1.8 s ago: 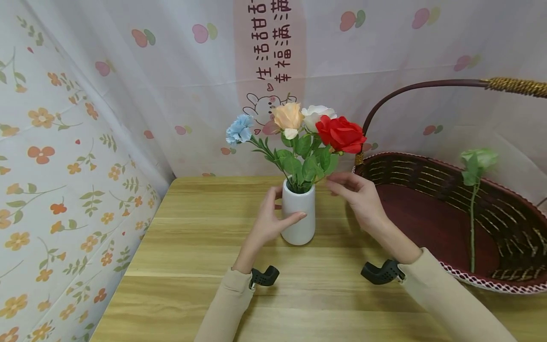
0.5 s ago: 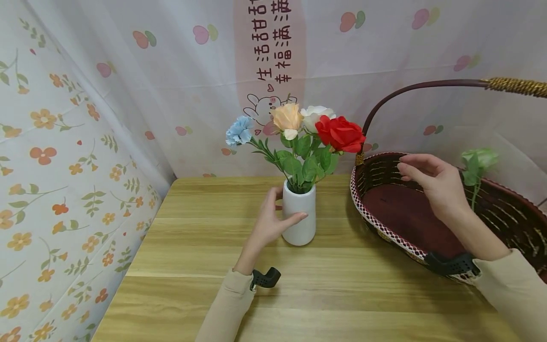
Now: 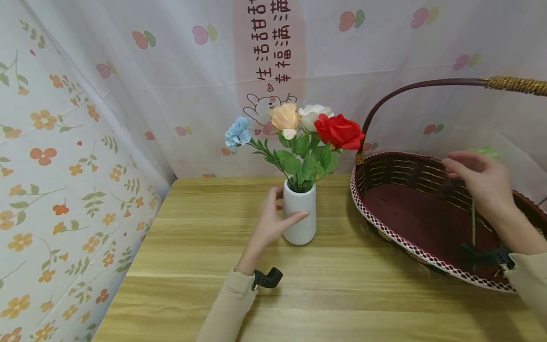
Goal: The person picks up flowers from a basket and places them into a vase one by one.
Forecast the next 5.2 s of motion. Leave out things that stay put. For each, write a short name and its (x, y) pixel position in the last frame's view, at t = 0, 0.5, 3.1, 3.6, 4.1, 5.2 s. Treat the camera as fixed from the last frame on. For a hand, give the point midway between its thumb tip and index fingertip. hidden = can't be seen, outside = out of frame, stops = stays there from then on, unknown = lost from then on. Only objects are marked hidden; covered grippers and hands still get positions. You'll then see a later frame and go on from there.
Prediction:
light green rose: (473, 201) (473, 201) hidden hidden hidden (417, 163)
right hand: (450, 159) (478, 162) unknown

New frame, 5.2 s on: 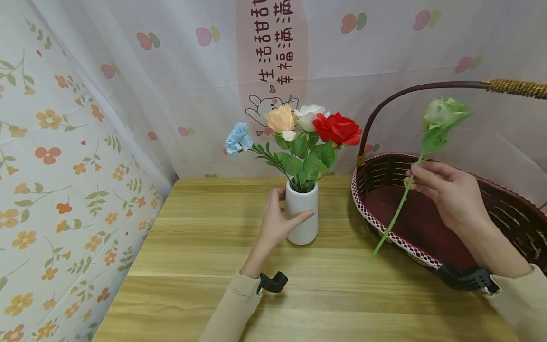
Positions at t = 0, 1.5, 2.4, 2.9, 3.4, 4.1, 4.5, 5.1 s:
light green rose: (418, 164) (407, 105) (404, 100) (391, 120) (377, 138) (363, 152) (351, 158) (342, 161)
right hand: (418, 169) (401, 114) (385, 117) (370, 135) (358, 152) (343, 167) (334, 174) (324, 180)

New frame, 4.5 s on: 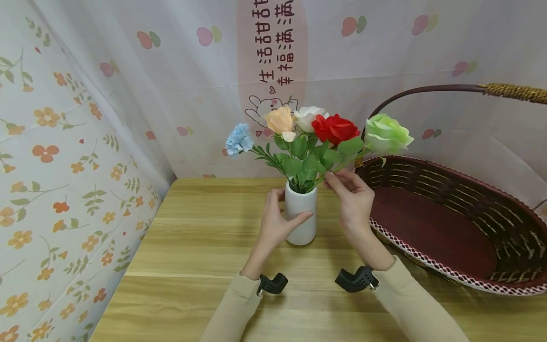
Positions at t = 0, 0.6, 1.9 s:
light green rose: (350, 159) (341, 162) (335, 166)
right hand: (334, 175) (324, 180) (338, 183)

